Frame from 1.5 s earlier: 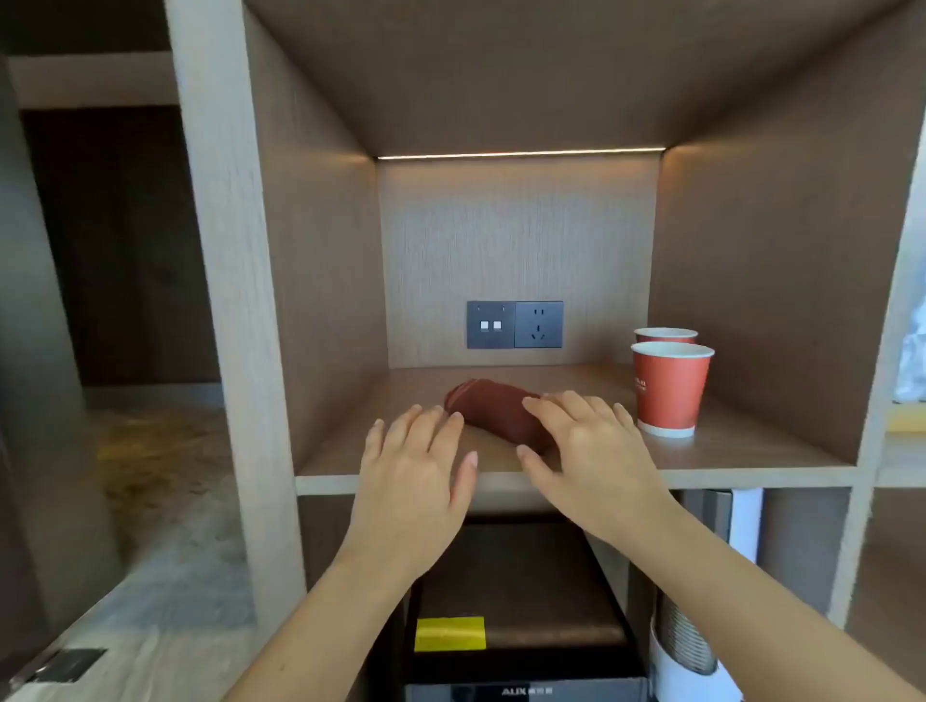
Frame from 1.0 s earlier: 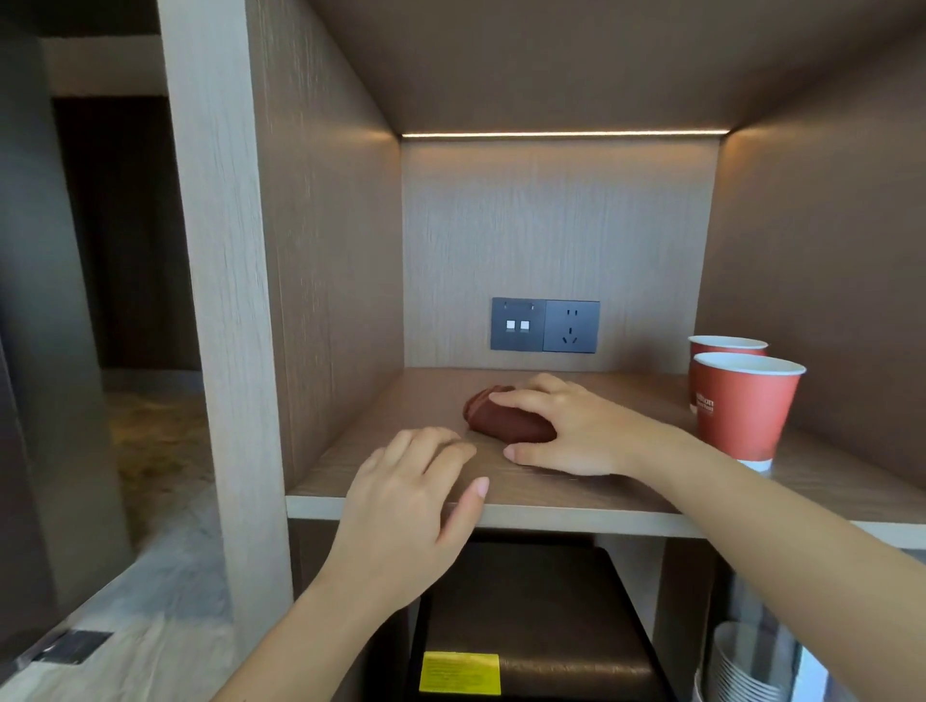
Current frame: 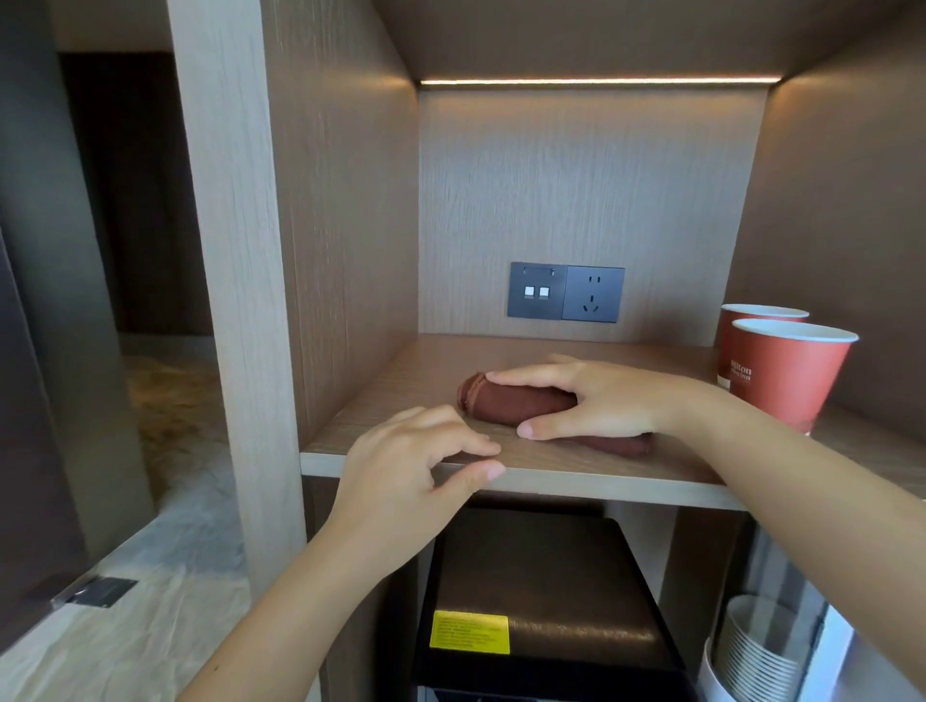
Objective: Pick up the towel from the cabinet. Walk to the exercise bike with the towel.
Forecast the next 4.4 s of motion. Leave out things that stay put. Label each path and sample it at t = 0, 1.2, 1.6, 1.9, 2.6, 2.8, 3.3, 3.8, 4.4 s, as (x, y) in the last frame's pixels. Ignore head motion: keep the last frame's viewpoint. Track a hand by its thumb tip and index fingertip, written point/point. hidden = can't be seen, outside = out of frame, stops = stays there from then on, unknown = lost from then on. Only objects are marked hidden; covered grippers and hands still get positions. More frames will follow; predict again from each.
rolled brown towel: (538, 405) (108, 635) hidden hidden hidden hidden hidden hidden hidden
left hand: (502, 461)/(506, 451) outside unknown
right hand: (509, 430)/(477, 373) (64, 676)/outside unknown

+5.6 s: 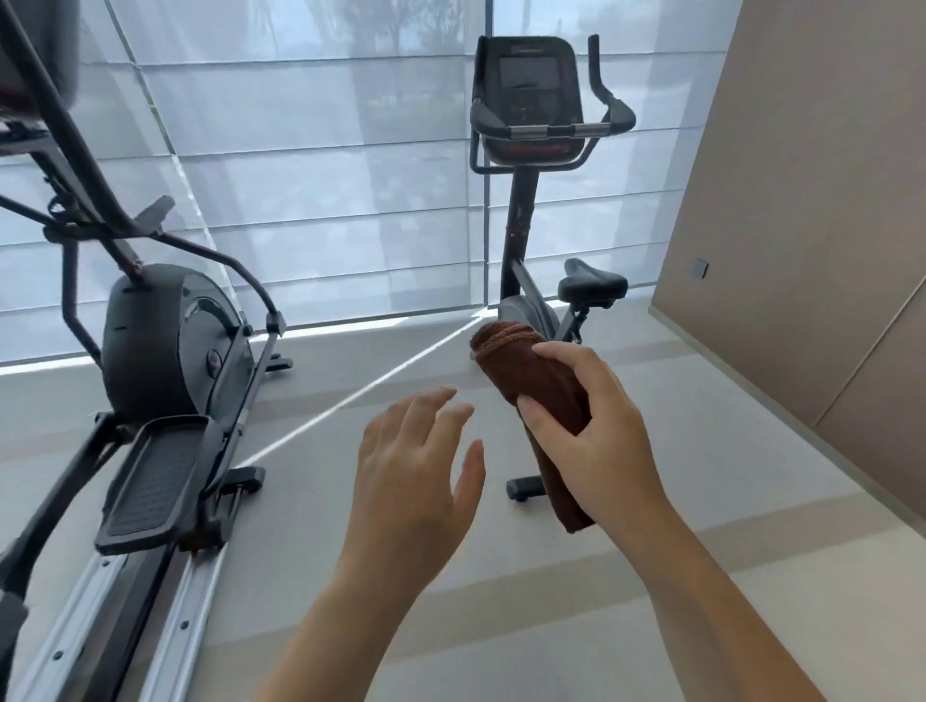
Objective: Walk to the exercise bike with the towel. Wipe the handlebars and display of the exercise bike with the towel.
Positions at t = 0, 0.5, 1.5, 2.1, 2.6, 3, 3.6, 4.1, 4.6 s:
rolled brown towel: (546, 394) (494, 224) (460, 155) (489, 125) (487, 109) (488, 111) (487, 106) (491, 110) (482, 108)
left hand: (470, 450)/(461, 414) (457, 253)/(452, 242) (435, 170)/(435, 162) (468, 137)/(468, 132) (472, 120)/(472, 116) stops
right hand: (517, 399)/(526, 352) (481, 229)/(485, 200) (453, 159)/(456, 143) (484, 126)/(490, 111) (485, 107)/(488, 91) (484, 111)/(487, 100) (483, 107)/(483, 94) (487, 111)/(486, 99) (479, 110)/(480, 99)

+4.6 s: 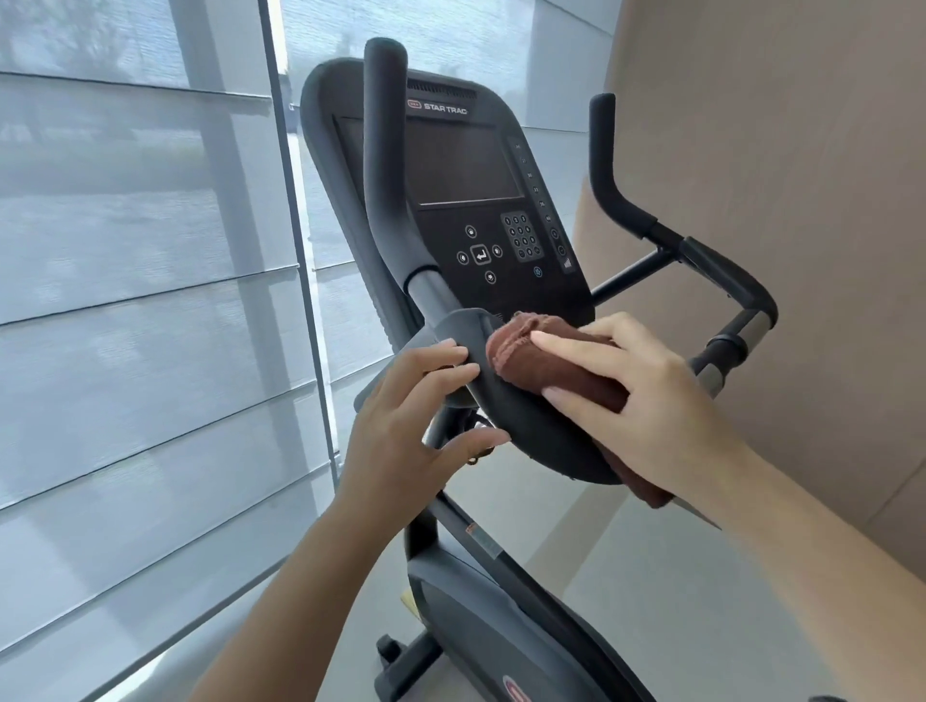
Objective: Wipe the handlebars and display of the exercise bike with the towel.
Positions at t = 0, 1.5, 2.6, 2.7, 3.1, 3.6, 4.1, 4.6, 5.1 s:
rolled brown towel: (567, 376) (635, 378) (618, 477) (618, 474) (561, 442) (567, 441) (595, 454) (559, 425) (525, 394)
left hand: (506, 422)/(471, 369) (488, 392)/(463, 326) (493, 395)/(470, 332) (495, 396)/(472, 331) (495, 400)/(475, 332) (490, 398)/(476, 332) (482, 397)/(475, 330) (488, 396)/(474, 330) (466, 360)/(470, 315)
right hand: (543, 382)/(526, 325) (619, 384)/(612, 331) (574, 452)/(682, 406) (595, 441)/(675, 412) (556, 413)/(592, 392) (563, 413)/(604, 390) (584, 445)/(633, 427) (562, 417)/(588, 385) (516, 371)/(541, 343)

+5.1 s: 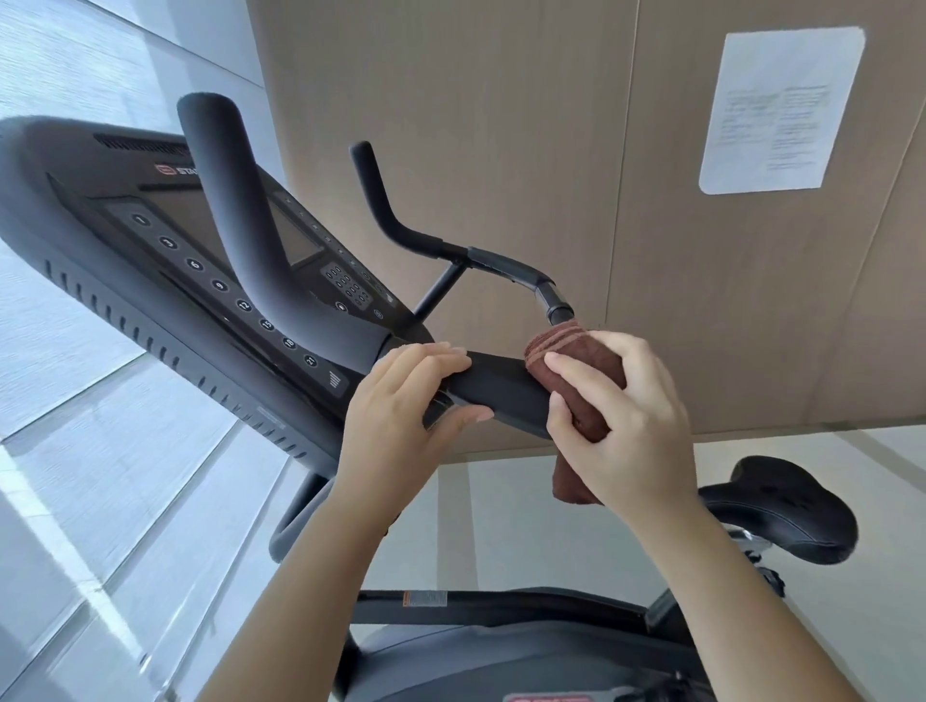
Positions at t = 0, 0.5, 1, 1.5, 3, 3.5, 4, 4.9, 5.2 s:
rolled brown towel: (577, 398) (608, 386) (622, 400) (619, 403) (391, 227) (428, 301) (405, 298) (306, 185) (409, 294)
left hand: (491, 404)/(461, 363) (491, 395)/(439, 374) (484, 402)/(445, 371) (508, 403)/(451, 380) (365, 338)/(238, 221) (354, 354)/(239, 228) (349, 352)/(243, 244) (369, 332)/(244, 239) (352, 352)/(246, 237)
right hand: (563, 384)/(555, 353) (597, 394)/(554, 352) (615, 418)/(554, 390) (602, 421)/(544, 391) (354, 203)/(327, 136) (402, 320)/(356, 302) (380, 321)/(334, 294) (291, 186)/(263, 119) (376, 321)/(330, 286)

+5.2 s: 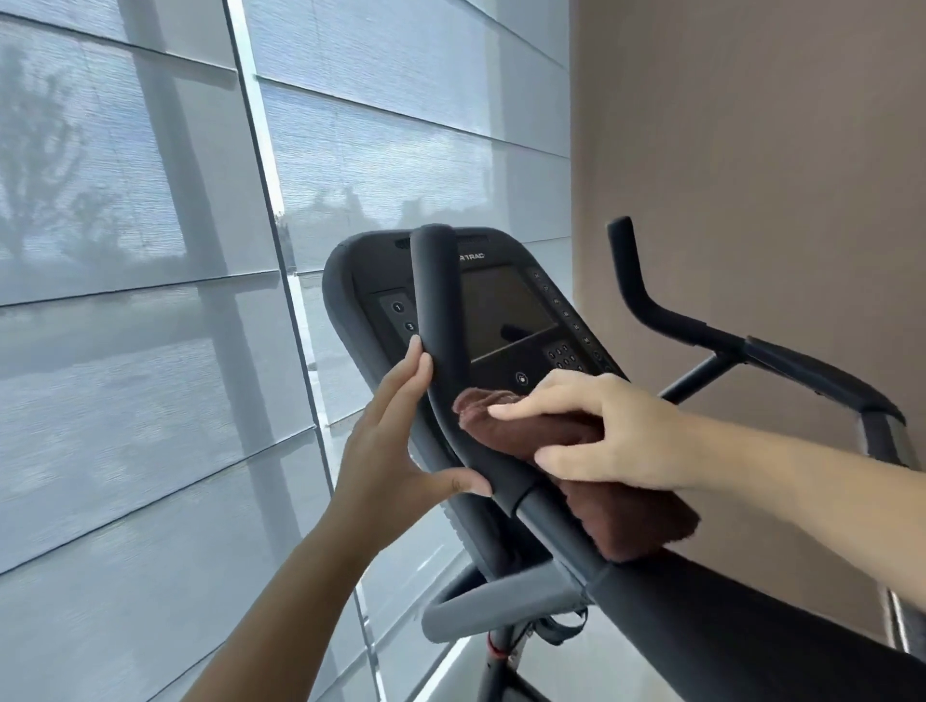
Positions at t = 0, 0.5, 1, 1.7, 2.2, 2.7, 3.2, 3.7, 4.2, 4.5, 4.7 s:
rolled brown towel: (572, 441) (474, 346) (430, 292) (427, 298) (396, 300) (390, 387) (442, 488) (425, 388) (470, 437) (559, 511) (605, 557)
left hand: (497, 485)/(436, 348) (417, 472)/(411, 347) (424, 436)/(436, 370) (415, 376)/(424, 375) (401, 370)/(416, 358) (386, 391)/(409, 362) (379, 382)/(407, 365) (380, 383)/(410, 365) (381, 419)/(426, 389) (434, 461)/(484, 429) (477, 478)/(516, 453)
right hand: (529, 460)/(478, 419) (453, 361)/(424, 302) (423, 290)/(405, 226) (424, 303)/(413, 236) (399, 293)/(389, 236) (400, 379)/(396, 332) (460, 491)/(444, 430) (431, 388)/(424, 334) (471, 419)/(485, 360) (545, 487)/(576, 435) (579, 532)/(616, 478)

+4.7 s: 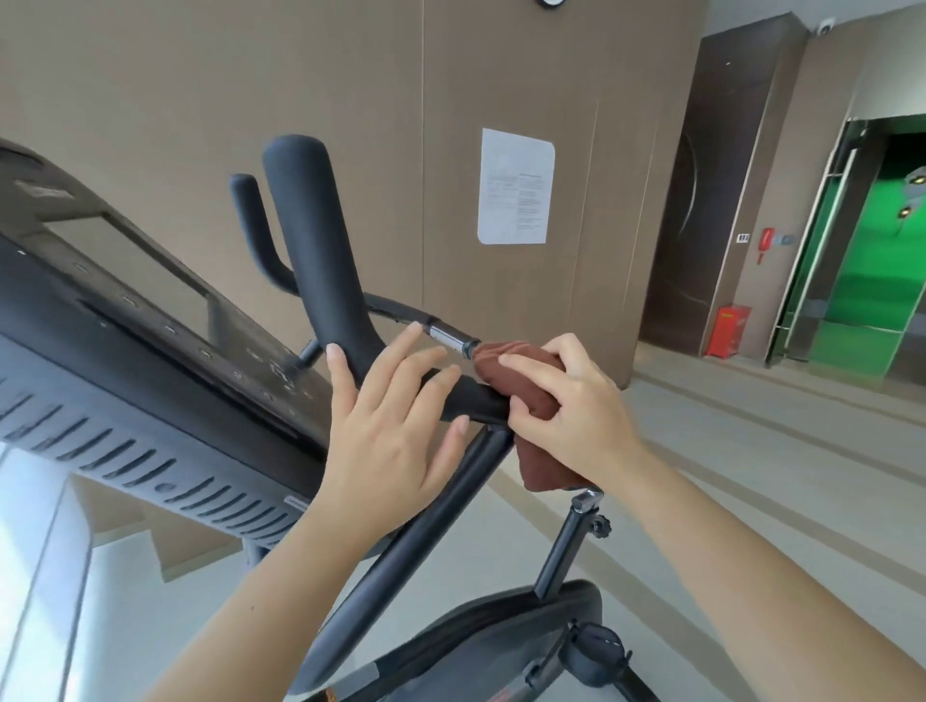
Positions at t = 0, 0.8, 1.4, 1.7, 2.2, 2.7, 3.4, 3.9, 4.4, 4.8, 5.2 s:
rolled brown towel: (532, 397) (582, 388) (581, 376) (591, 376) (599, 385) (554, 366) (550, 372) (560, 379) (559, 378) (568, 379) (553, 372)
left hand: (453, 400)/(439, 376) (518, 385)/(495, 392) (533, 383)/(501, 398) (536, 385)/(507, 396) (569, 394)/(543, 402) (611, 400)/(580, 402) (594, 396)/(576, 406) stops
right hand: (514, 394)/(500, 358) (556, 385)/(535, 361) (559, 387)/(539, 368) (576, 386)/(551, 365) (592, 397)/(580, 378) (551, 372)/(539, 350) (554, 367)/(534, 370) (562, 376)/(541, 377) (559, 374)/(538, 376) (554, 387)/(542, 399) (543, 388)/(539, 407)

